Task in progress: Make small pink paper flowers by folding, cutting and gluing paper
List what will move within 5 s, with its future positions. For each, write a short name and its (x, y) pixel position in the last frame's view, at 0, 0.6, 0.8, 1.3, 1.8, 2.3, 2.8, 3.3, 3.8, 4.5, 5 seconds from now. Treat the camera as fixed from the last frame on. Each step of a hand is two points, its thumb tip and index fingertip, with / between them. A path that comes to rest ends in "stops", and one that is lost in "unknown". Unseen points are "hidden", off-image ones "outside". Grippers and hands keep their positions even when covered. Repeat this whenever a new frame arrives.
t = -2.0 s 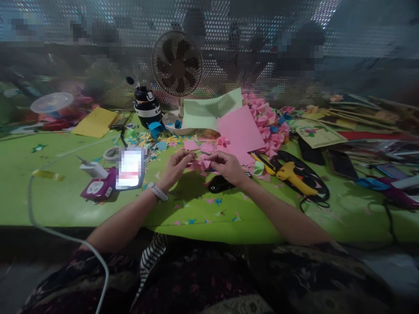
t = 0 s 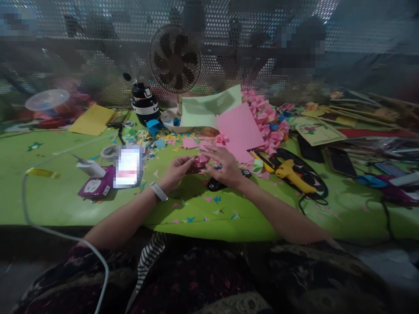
left hand: (198, 158)/(200, 162) (200, 160)/(201, 165) (197, 157)/(200, 156) (197, 157)/(198, 153) (198, 160)/(200, 153) (200, 164)/(202, 159) (198, 159)/(199, 158) (198, 159)/(199, 158) (198, 159)/(199, 157) (192, 160)/(199, 156) (193, 163)/(200, 160)
right hand: (207, 163)/(199, 154) (206, 162)/(198, 161) (208, 160)/(201, 157) (211, 159)/(203, 156) (210, 160)/(202, 157) (207, 161)/(200, 153) (211, 153)/(208, 144) (212, 153)/(207, 146) (211, 159)/(205, 151) (208, 161)/(198, 155) (210, 162)/(199, 156)

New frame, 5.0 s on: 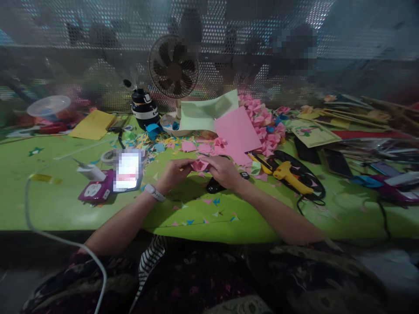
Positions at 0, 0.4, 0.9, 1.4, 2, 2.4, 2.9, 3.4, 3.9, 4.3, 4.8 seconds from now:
right hand: (209, 165)/(198, 159) (207, 165)/(198, 162) (204, 165)/(198, 164) (203, 165)/(196, 164) (202, 173)/(194, 162) (203, 165)/(200, 162) (200, 164)/(203, 157) (201, 165)/(204, 159) (198, 163)/(204, 163) (197, 164)/(204, 164) (198, 161)/(206, 163)

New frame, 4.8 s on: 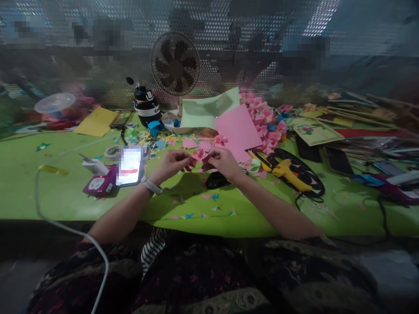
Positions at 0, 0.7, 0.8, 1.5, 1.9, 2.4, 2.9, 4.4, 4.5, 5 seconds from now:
folded pink paper flower: (200, 155) (179, 151) (179, 151) hidden hidden hidden hidden hidden hidden hidden
small black-handled scissors: hidden (216, 155) (216, 155) (216, 155) (218, 154) (211, 151) (207, 153) stops
small pink paper square: (185, 160) (185, 160) (185, 160) (191, 158) (195, 153) (190, 148) (184, 146) stops
left hand: (196, 158)/(192, 162) (178, 157)/(172, 163) (182, 158)/(175, 162) (191, 161)/(186, 160) (193, 156)/(189, 157) (192, 154)/(187, 154) (191, 149)/(190, 151) stops
right hand: (198, 157)/(206, 159) (224, 161)/(225, 161) (226, 159)/(226, 158) (224, 162)/(225, 160) (226, 161)/(228, 160) (215, 159)/(220, 156) (208, 162)/(212, 159) (204, 164)/(209, 163) stops

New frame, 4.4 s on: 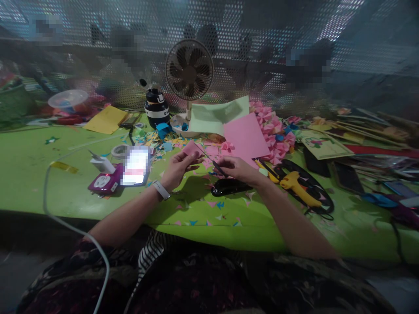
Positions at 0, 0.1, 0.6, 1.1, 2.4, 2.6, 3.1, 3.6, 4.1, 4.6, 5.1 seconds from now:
small pink paper square: (192, 150) (192, 150) (191, 151) (191, 151) (191, 150) (191, 152) (192, 153) (194, 154) (195, 155) (194, 161) (188, 173)
left hand: (200, 153)/(198, 155) (199, 153)/(198, 155) (199, 154)/(197, 155) (199, 153)/(196, 155) (198, 153)/(196, 155) (193, 149)/(192, 152) (193, 148)/(192, 153) (195, 150)/(194, 154) (196, 151)/(194, 156) (185, 143)/(197, 149) (192, 150)/(192, 153)

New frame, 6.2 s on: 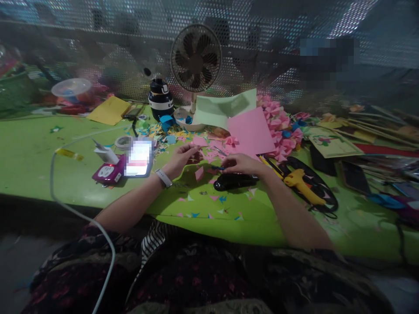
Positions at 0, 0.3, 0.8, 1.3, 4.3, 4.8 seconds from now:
small black-handled scissors: (223, 157) (223, 156) (226, 155) (214, 151) (227, 159) (227, 159)
left hand: (201, 146)/(199, 152) (201, 147)/(199, 151) (203, 148)/(201, 152) (207, 151)/(203, 156) (207, 152)/(208, 153) (208, 153)/(208, 155)
right hand: (224, 171)/(223, 167) (230, 169)/(227, 167) (232, 147)/(230, 151) (201, 161)/(210, 160) (252, 129)/(242, 145) unknown

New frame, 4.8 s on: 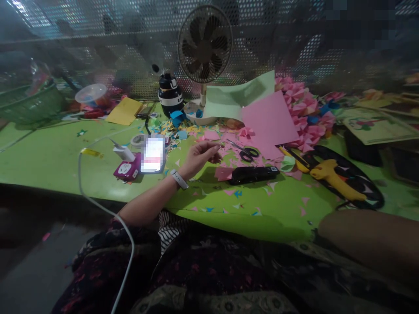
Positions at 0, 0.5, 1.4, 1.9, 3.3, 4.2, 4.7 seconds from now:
left hand: (220, 146)/(221, 148) (219, 142)/(219, 145) (222, 149)/(221, 149) (223, 148)/(221, 151) (212, 139)/(207, 149) (215, 142)/(211, 148) (215, 142)/(210, 148)

